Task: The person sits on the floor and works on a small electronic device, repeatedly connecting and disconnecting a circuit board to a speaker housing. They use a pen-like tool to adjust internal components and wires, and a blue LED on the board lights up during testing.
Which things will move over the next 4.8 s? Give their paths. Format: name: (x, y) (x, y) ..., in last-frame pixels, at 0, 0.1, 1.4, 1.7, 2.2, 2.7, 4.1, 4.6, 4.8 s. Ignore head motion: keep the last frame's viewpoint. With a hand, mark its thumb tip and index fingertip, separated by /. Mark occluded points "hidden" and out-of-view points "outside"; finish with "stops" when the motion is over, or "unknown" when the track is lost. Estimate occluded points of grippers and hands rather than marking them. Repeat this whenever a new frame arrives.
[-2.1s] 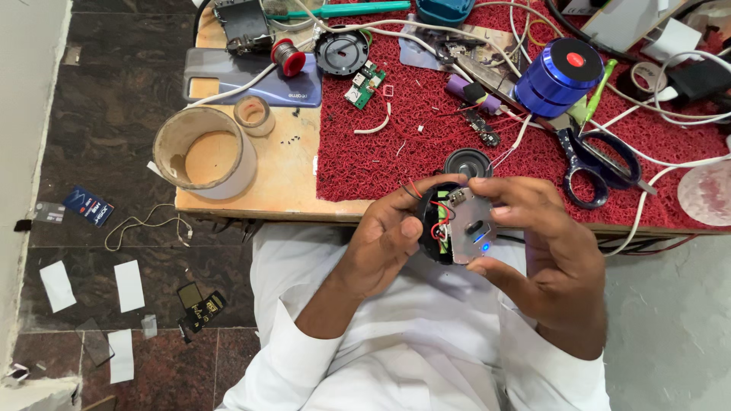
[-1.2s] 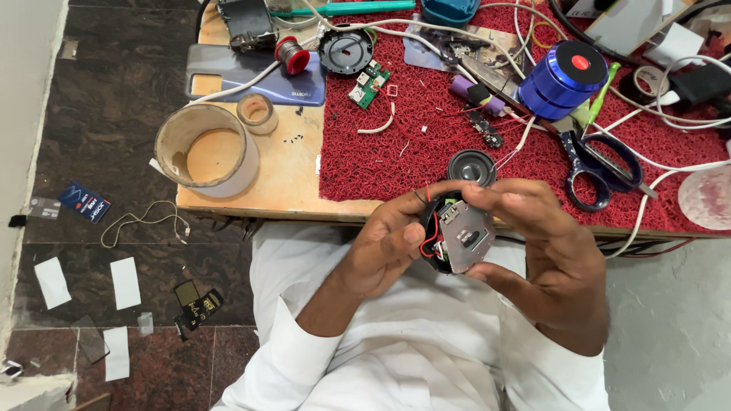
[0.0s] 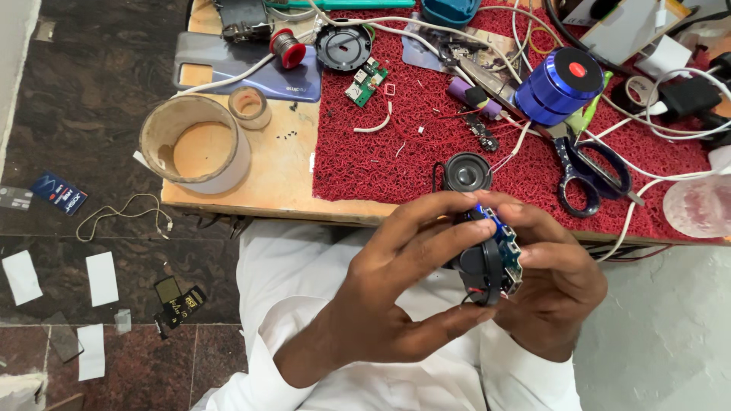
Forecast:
round black speaker housing: (477, 264) (480, 266) (449, 240) (450, 228) (455, 236) (448, 239) (430, 233) (426, 229) (433, 231)
circuit board with blue LED: (506, 251) (508, 254) (482, 229) (478, 225) (485, 221) (471, 232) (459, 233) stops
left hand: (486, 316)/(478, 234) (489, 318)/(485, 240) (474, 297)/(441, 202) (452, 265)/(438, 180) (435, 233)/(456, 191) (434, 231)/(457, 190) (414, 188)/(446, 182) (410, 188)/(454, 198) (416, 191)/(451, 193)
right hand: (483, 306)/(519, 256) (485, 302)/(520, 259) (486, 277)/(495, 239) (485, 261)/(500, 205) (478, 256)/(514, 199) (469, 268)/(484, 225) (474, 272)/(466, 216) (484, 239)/(470, 214) (478, 254)/(475, 217)

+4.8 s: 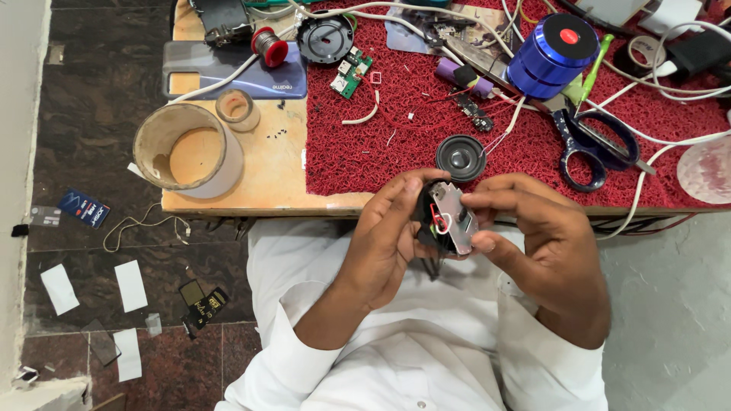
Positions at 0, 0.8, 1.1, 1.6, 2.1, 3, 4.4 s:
round black speaker housing: (428, 220) (445, 234) (448, 242) (462, 250) (461, 241) (448, 254) (462, 271)
circuit board with blue LED: (453, 217) (453, 221) (453, 231) (473, 238) (482, 232) (475, 256) (492, 296)
left hand: (407, 180)/(445, 179) (420, 203)/(461, 190) (431, 218)/(466, 185) (432, 241)/(472, 191) (465, 261)/(461, 177) (480, 309)/(458, 175) (466, 328)/(486, 225)
right hand: (475, 241)/(470, 203) (472, 226)/(457, 206) (485, 242)/(454, 224) (516, 259)/(479, 240) (521, 262)/(495, 229) (500, 293)/(476, 255) (507, 355)/(494, 333)

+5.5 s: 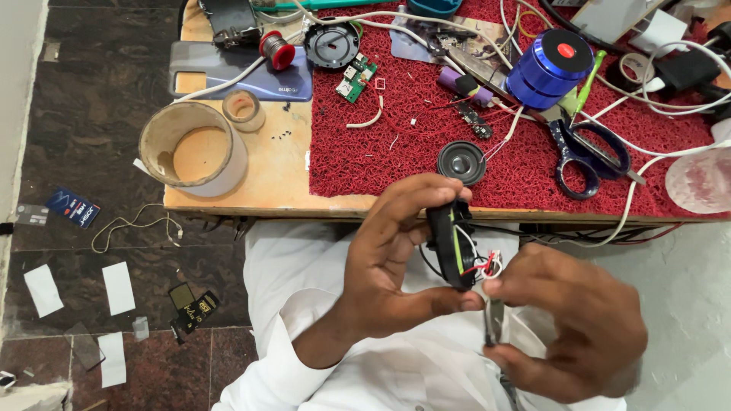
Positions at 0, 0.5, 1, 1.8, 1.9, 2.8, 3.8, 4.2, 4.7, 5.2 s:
round black speaker housing: (451, 243) (453, 257) (444, 228) (459, 245) (457, 244) (449, 223) (438, 232) (440, 236) (446, 251) (449, 253)
circuit board with blue LED: (493, 311) (498, 298) (475, 267) (524, 252) (517, 251) (509, 227) (512, 236) (508, 237) (475, 213) (480, 216)
left hand: (476, 307)/(445, 201) (475, 321)/(454, 220) (432, 256)/(453, 188) (490, 292)/(455, 208) (490, 290)/(454, 207) (464, 266)/(445, 179) (470, 267)/(418, 208) (437, 248)/(434, 188) (417, 204)/(461, 239) (427, 203)/(484, 231)
right hand: (486, 344)/(503, 283) (488, 340)/(493, 320) (500, 304)/(513, 264) (549, 246)/(576, 236) (540, 241)/(569, 231) (509, 250)/(517, 207) (521, 243)/(524, 217) (513, 257)/(527, 246) (511, 231)/(504, 213) (510, 215)/(525, 198)

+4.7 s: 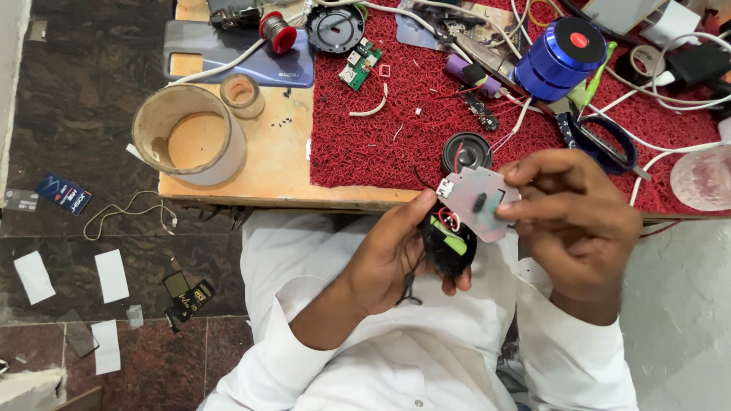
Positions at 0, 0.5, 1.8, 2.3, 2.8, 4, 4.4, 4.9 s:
round black speaker housing: (448, 242) (451, 245) (447, 217) (444, 222) (436, 215) (442, 238) (452, 238) (455, 239)
circuit board with blue LED: (480, 203) (484, 207) (471, 219) (487, 226) (527, 222) (472, 228) (475, 248) (467, 238)
left hand: (419, 193)/(463, 230) (429, 193)/(487, 222) (475, 255)/(438, 181) (474, 261)/(429, 181) (454, 243)/(430, 176) (418, 201)/(461, 206) (436, 218)/(452, 196) (449, 233)/(450, 196)
right hand: (517, 223)/(511, 204) (517, 206)/(533, 188) (495, 271)/(490, 235) (515, 257)/(526, 209) (557, 249)/(556, 192) (481, 252)/(493, 236) (469, 292)/(492, 250) (468, 281)/(476, 229)

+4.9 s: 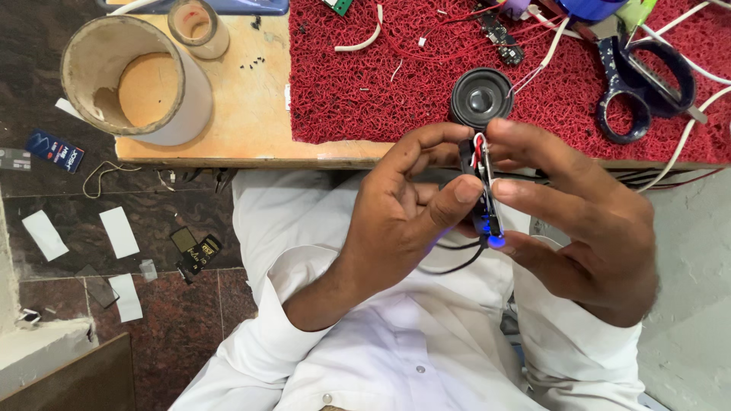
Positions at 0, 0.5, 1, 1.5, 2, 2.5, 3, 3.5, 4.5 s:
round black speaker housing: (474, 192) (476, 194) (476, 182) (474, 173) (477, 176) (468, 190) (493, 211) (520, 257) (513, 235)
circuit board with blue LED: (489, 194) (498, 186) (501, 193) (513, 193) (520, 202) (578, 262) (565, 241) (549, 267) (539, 267)
left hand: (465, 187)/(468, 137) (460, 186)/(474, 140) (470, 202)/(474, 132) (489, 233)/(472, 120) (490, 242)/(472, 121) (487, 226)/(475, 166) (506, 250)/(523, 247) (512, 261)/(524, 294) (484, 276)/(485, 204)
right hand: (487, 245)/(503, 183) (493, 233)/(491, 196) (495, 239)/(505, 181) (510, 237)/(528, 177) (526, 248)/(537, 180) (632, 291)/(577, 225) (647, 250)/(564, 219) (583, 297)/(557, 240) (525, 320)/(559, 263)

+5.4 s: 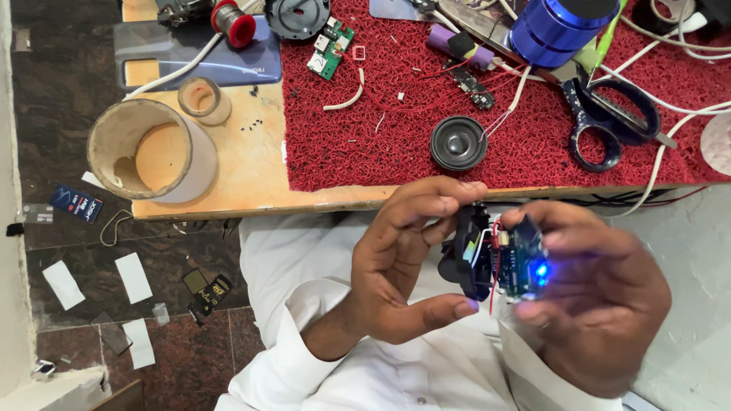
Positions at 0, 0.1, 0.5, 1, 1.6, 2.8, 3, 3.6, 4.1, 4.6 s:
round black speaker housing: (466, 253) (466, 255) (464, 258) (473, 259) (481, 246) (461, 250) (461, 265) (454, 246) (455, 235) (457, 228)
circuit board with blue LED: (523, 259) (530, 254) (555, 248) (523, 247) (505, 249) (494, 253) (498, 273) (473, 270) (468, 256) (473, 253)
left hand: (471, 310)/(446, 214) (469, 311)/(444, 215) (466, 317)/(438, 227) (483, 316)/(459, 236) (479, 289)/(470, 213) (483, 272)/(469, 202) (487, 287)/(468, 220) (448, 280)/(470, 205) (431, 246)/(471, 195) (435, 246)/(465, 194)
right hand: (522, 307)/(552, 244) (543, 300)/(566, 235) (604, 276)/(569, 217) (547, 279)/(539, 208) (525, 244)/(516, 203) (513, 251)/(529, 223) (506, 278)/(537, 235) (463, 292)/(508, 235) (453, 282)/(480, 252) (449, 280)/(487, 254)

